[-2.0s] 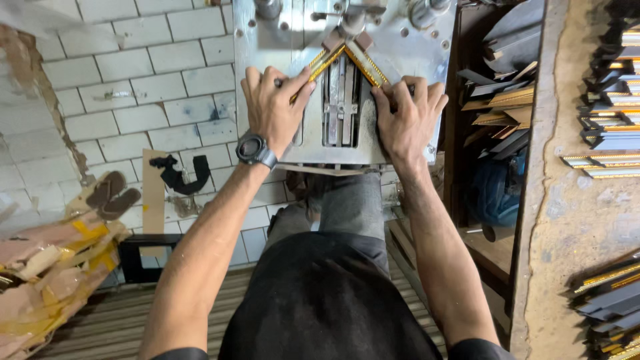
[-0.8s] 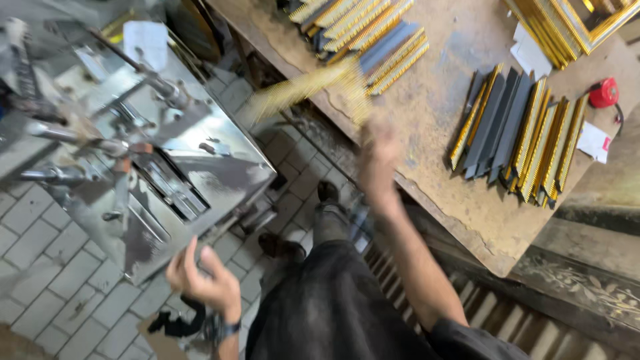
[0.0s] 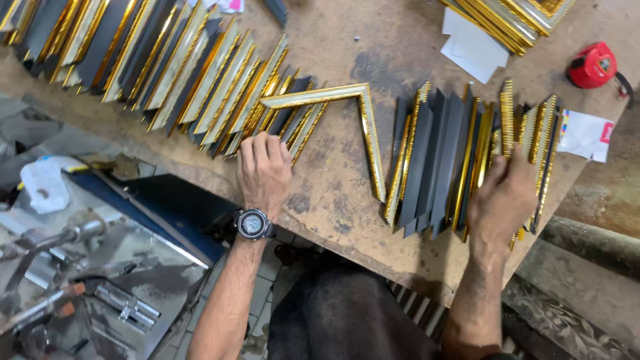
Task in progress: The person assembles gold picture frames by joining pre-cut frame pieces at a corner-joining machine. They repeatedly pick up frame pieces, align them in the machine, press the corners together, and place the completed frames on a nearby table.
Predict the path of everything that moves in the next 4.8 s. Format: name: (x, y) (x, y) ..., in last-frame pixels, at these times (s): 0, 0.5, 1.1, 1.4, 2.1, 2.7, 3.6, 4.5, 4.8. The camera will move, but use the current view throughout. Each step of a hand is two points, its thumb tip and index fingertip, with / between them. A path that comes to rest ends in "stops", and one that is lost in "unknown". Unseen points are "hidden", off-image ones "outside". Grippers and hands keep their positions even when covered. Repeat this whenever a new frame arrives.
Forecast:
short gold frame piece: (312, 97) (312, 97) (312, 97) (312, 97) (312, 97) (312, 97) (312, 84) (119, 257) (120, 264)
long gold frame piece: (372, 145) (372, 145) (372, 145) (372, 145) (372, 145) (372, 145) (374, 179) (192, 302) (186, 309)
short gold frame piece: hidden (122, 321) (77, 323) (78, 311) (69, 311) (64, 314) outside outside outside
long gold frame piece: (507, 120) (209, 247) (97, 294) (101, 280) (98, 276) (89, 287) (156, 318) (79, 314) (82, 314)
left hand: (281, 142)/(273, 140) (117, 348)/(108, 339) (90, 329)/(71, 329) (93, 323)/(76, 321) (87, 322)/(73, 321) (79, 326)/(72, 325) (160, 337)/(136, 337) (93, 322)/(76, 321) (90, 319)/(70, 317)
right hand: (498, 162)/(510, 152) (245, 271)/(229, 261) (122, 292)/(103, 290) (128, 278)/(106, 277) (117, 282)/(119, 276) (116, 295)/(95, 282) (364, 114)/(352, 101) (131, 271)/(115, 269) (125, 274)/(106, 272)

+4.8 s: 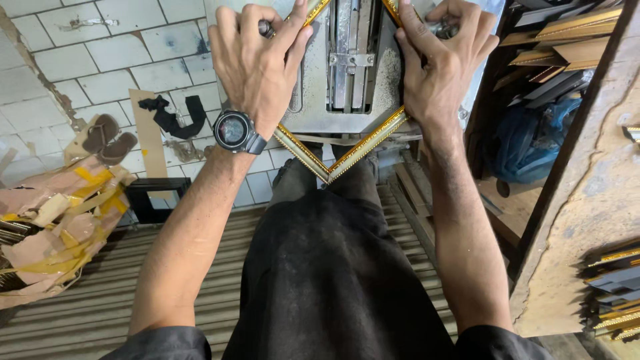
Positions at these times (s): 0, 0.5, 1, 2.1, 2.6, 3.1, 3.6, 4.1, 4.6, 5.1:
short gold frame piece: (396, 12) (393, 9) (391, 6) hidden (287, 214) (301, 153) (307, 137) (311, 145) (295, 152) outside
long gold frame piece: (368, 143) (374, 139) (369, 151) (350, 215) (382, 197) (319, 3) outside outside (308, 26) outside
short gold frame piece: (300, 152) (304, 149) (304, 160) (274, 154) (400, 98) outside outside outside (412, 11) outside
long gold frame piece: (314, 13) (294, 33) (320, 12) (309, 86) (315, 82) (376, 141) (379, 126) (378, 135) (367, 148) (563, 191)
left hand: (304, 30)/outside (313, 25)/(306, 17) (314, 29)/(309, 10) (280, 211)/(291, 204) (325, 100)/(312, 64) (313, 25)/outside (326, 4)/outside (326, 23)/outside (273, 79)/(200, 85) (496, 162)/(493, 128)
right hand: (405, 39)/(405, 8) (407, 26)/(418, 26) (401, 35)/(408, 21) (373, 92)/(373, 78) (378, 173)/(396, 171) (414, 31)/(422, 4) (421, 11)/outside (412, 22)/(422, 10) (416, 47)/(440, 7) (584, 221)/(611, 211)

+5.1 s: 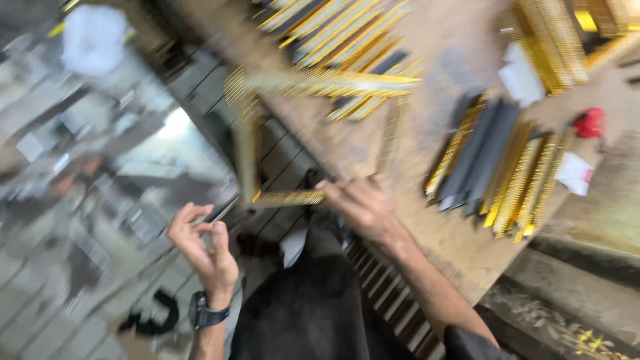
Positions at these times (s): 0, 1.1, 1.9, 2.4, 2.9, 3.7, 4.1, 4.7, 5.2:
short gold frame piece: hidden (376, 51) (109, 232) (98, 206) (93, 199) (95, 202) (98, 203) (89, 191) (397, 35)
long gold frame piece: hidden hidden hidden hidden (146, 166) (160, 160) (156, 166) (145, 160) (440, 78)
left hand: (222, 224)/(198, 211) (349, 73)/(360, 52) (109, 268)/(84, 259) (93, 233)/(74, 230) (89, 226)/(71, 217) (89, 222)/(69, 213) (95, 226)/(80, 220) (91, 222)/(81, 222) (201, 228)/(195, 217)
right hand: (335, 199)/(329, 187) (512, 205)/(522, 206) (495, 172)/(502, 169) (432, 187)/(428, 171) (158, 190)/(144, 183) (157, 176)/(142, 165) (148, 186)/(162, 181) (138, 187)/(137, 162) (419, 121)/(437, 100)

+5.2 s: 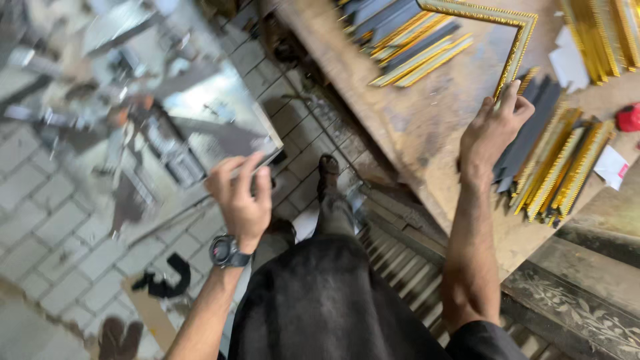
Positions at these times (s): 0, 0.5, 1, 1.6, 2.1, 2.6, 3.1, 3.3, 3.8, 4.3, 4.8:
short gold frame piece: (475, 12) (514, 4) (514, 4) (514, 4) (514, 4) (514, 4) (514, 4) (514, 4) (514, 4) outside (189, 116)
long gold frame piece: (513, 62) (492, 89) (492, 89) (492, 89) (492, 89) (492, 89) (492, 89) (492, 89) (492, 89) (478, 76) (251, 196)
short gold frame piece: hidden (428, 16) (286, 77) (123, 120) (139, 128) (136, 133) (140, 124) (140, 123) (223, 239) (243, 233) (180, 226)
long gold frame piece: hidden (556, 148) (498, 107) (190, 119) (184, 107) (178, 110) (177, 103) (173, 105) (242, 181) (204, 169) (124, 130)
left hand: (261, 175)/(258, 163) (411, 25)/(408, 10) (297, 105)/(275, 87) (136, 148)/(122, 140) (147, 146)/(131, 134) (140, 144)/(124, 135) (149, 148)/(137, 139) (147, 137)/(135, 132) (209, 190)/(206, 179) (203, 196)/(188, 176) (136, 163)/(119, 154)
right hand: (487, 101)/(512, 80) (550, 153)/(565, 154) (494, 116)/(505, 82) (244, 143)/(220, 130) (211, 115)/(195, 104) (202, 117)/(197, 104) (202, 116)/(191, 103) (196, 117)/(185, 100) (271, 159)/(273, 135) (535, 22)/(534, 3) (226, 139)/(207, 123)

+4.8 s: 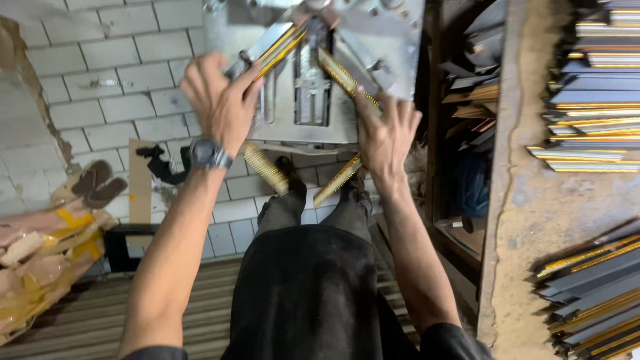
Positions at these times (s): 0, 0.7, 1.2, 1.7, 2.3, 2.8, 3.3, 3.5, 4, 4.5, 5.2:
short gold frame piece: (347, 80) (333, 39) (335, 29) (334, 36) (363, 121) (279, 187) (275, 150) (277, 141) (277, 142) (276, 147) (253, 122)
long gold frame piece: (339, 180) (331, 154) (331, 150) (331, 150) (317, 185) (358, 165) (294, 40) (297, 37) (299, 41) (290, 52) (272, 54)
short gold frame piece: (265, 168) (272, 150) (272, 152) (274, 148) (245, 148) (355, 89) (337, 37) (339, 31) (340, 35) (342, 45) (348, 47)
long gold frame piece: (277, 52) (287, 40) (289, 34) (290, 38) (286, 83) (284, 84) (332, 148) (332, 140) (332, 142) (329, 148) (317, 150)
left hand: (264, 87)/(258, 70) (278, 63)/(274, 44) (281, 59)/(274, 44) (282, 64)/(278, 50) (263, 193)/(270, 190) (305, 79)/(298, 45) (283, 57)/(283, 32) (285, 56)/(281, 33) (289, 54)/(283, 34) (288, 67)/(263, 30) (266, 122)/(229, 122)
right hand: (359, 121)/(358, 97) (349, 68)/(351, 52) (350, 64)/(353, 51) (347, 65)/(356, 64) (317, 109)/(313, 77) (340, 171)/(358, 179) (349, 66)/(354, 48) (355, 67)/(356, 47) (356, 63)/(356, 45) (349, 72)/(359, 75) (360, 84)/(368, 51)

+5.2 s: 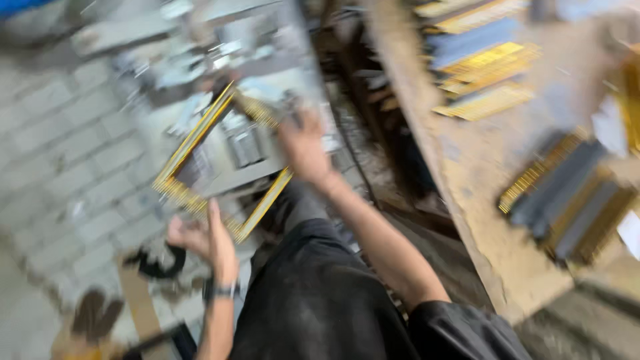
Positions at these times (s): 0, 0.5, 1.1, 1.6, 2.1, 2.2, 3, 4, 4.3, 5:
short gold frame piece: (195, 205) (455, 80) hidden hidden hidden hidden hidden hidden hidden hidden
long gold frame piece: (195, 135) (567, 53) hidden hidden hidden hidden hidden hidden hidden hidden
short gold frame piece: (258, 108) (598, 126) hidden hidden hidden hidden hidden hidden hidden hidden
long gold frame piece: (266, 203) (466, 140) hidden hidden hidden hidden hidden hidden hidden hidden
short gold frame piece: hidden hidden (485, 66) (494, 52) (249, 132) (235, 120) (228, 94) (226, 104) (224, 122) (218, 124)
long gold frame piece: hidden hidden hidden hidden hidden hidden (271, 84) (288, 92) stops
left hand: (210, 196)/(177, 208) (410, 145)/(395, 122) (478, 81)/(477, 70) (484, 77)/(481, 61) (251, 161)/(244, 149) (233, 152)/(224, 139) (229, 113)/(218, 96) (225, 112)/(220, 95) (231, 113)/(225, 103) (231, 108)/(224, 116)
right hand: (281, 133)/(275, 106) (494, 166)/(504, 155) outside (581, 194)/(588, 201) unknown

